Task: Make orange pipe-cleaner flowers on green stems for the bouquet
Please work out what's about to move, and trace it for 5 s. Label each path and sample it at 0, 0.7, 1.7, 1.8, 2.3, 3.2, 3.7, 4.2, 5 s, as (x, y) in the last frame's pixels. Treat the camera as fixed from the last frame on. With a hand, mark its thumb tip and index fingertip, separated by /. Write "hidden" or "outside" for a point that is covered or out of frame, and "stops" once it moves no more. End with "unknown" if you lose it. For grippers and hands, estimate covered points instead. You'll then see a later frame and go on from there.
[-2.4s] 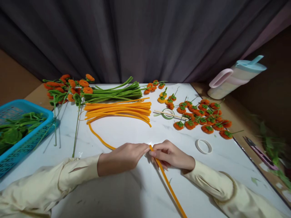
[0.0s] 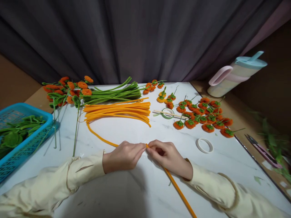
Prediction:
long orange pipe cleaner: (147, 146) (147, 144) (147, 146) (148, 146) (148, 147) (145, 154) (145, 155) (146, 160) (146, 159)
left hand: (142, 151)/(145, 149) (141, 150)/(146, 145) (137, 151)/(146, 145) (138, 151)/(145, 146) (137, 154)/(145, 148) (137, 156)/(132, 160) (138, 156)/(135, 163) (137, 160)/(135, 167) (132, 157)/(134, 163)
right hand: (147, 149)/(147, 152) (149, 147)/(146, 150) (149, 150)/(150, 157) (148, 150)/(150, 157) (149, 151)/(152, 160) (146, 156)/(145, 161) (145, 157)/(146, 158) (147, 159)/(145, 160) (145, 163)/(145, 164)

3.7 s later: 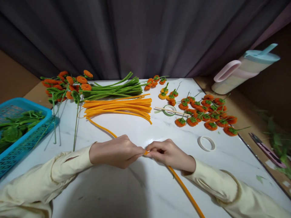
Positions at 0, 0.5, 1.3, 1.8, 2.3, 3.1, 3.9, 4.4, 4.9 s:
long orange pipe cleaner: (146, 153) (147, 157) (147, 157) (147, 157) (147, 158) (148, 159) (149, 159) (149, 161) (148, 158)
left hand: (139, 153)/(135, 160) (137, 157)/(135, 164) (132, 154)/(134, 160) (134, 156)/(133, 161) (133, 158)/(130, 162) (132, 156)/(132, 161) (136, 154)/(136, 160) (128, 157)/(133, 164) (130, 154)/(134, 161)
right hand: (146, 154)/(146, 155) (147, 156)/(146, 157) (145, 160)/(146, 161) (145, 159)/(152, 161) (146, 159)/(153, 163) (147, 160)/(153, 168) (147, 159)/(160, 165) (148, 164)/(158, 170) (149, 160)/(154, 167)

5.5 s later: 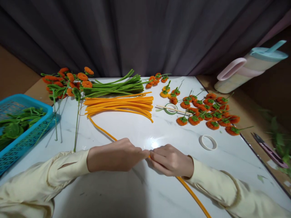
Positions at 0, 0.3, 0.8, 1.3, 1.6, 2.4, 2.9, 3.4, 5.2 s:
left hand: (133, 154)/(135, 160) (133, 154)/(136, 159) (133, 155)/(133, 160) (144, 156)/(137, 160) (145, 156)/(138, 161) (141, 158)/(137, 162) (151, 158)/(147, 165) (148, 160)/(140, 166) unknown
right hand: (152, 159)/(154, 163) (151, 159)/(152, 162) (150, 159)/(154, 163) (149, 157)/(153, 157) (149, 157)/(153, 157) (149, 158)/(153, 161) (154, 160)/(155, 164) (154, 164)/(160, 167) (152, 163)/(164, 166)

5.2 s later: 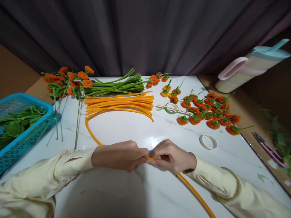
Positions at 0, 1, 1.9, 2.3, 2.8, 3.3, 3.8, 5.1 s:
long orange pipe cleaner: (151, 159) (150, 159) (149, 155) (166, 167) (165, 203) (144, 215) (149, 196) (121, 115)
pair of wooden sticks: (174, 109) (174, 109) (174, 109) (174, 109) (174, 109) (174, 109) (174, 109) (169, 107)
right hand: (153, 162)/(165, 165) (153, 161)/(165, 165) (153, 159)/(159, 165) (194, 180)/(177, 174) (219, 211)/(178, 191) outside/(163, 210) (197, 206)/(167, 183) (163, 105)/(167, 104)

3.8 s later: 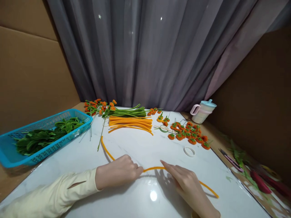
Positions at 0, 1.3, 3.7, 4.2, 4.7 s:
long orange pipe cleaner: (151, 168) (139, 121) (127, 127) stops
pair of wooden sticks: (165, 129) (162, 128) (156, 151) (155, 153) (154, 154)
left hand: (136, 171)/(134, 174) (140, 147)/(139, 159) (138, 151)/(138, 157) (138, 151)/(137, 158) (140, 152)/(138, 158)
right hand: (179, 173)/(161, 161) (159, 124)/(161, 123) unknown

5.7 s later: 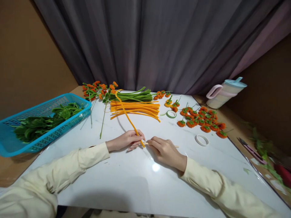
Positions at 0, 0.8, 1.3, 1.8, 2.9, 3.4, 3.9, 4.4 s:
long orange pipe cleaner: (128, 117) (129, 117) (130, 115) (131, 114) (132, 114) (132, 115) (132, 114) (134, 112)
pair of wooden sticks: (159, 145) (158, 144) (158, 141) (157, 142) (156, 142) (156, 143) (157, 143) (154, 142)
left hand: (144, 137)/(143, 140) (147, 143)/(143, 142) (145, 143)/(141, 148) (145, 142)/(139, 149) (146, 141)/(139, 147) stops

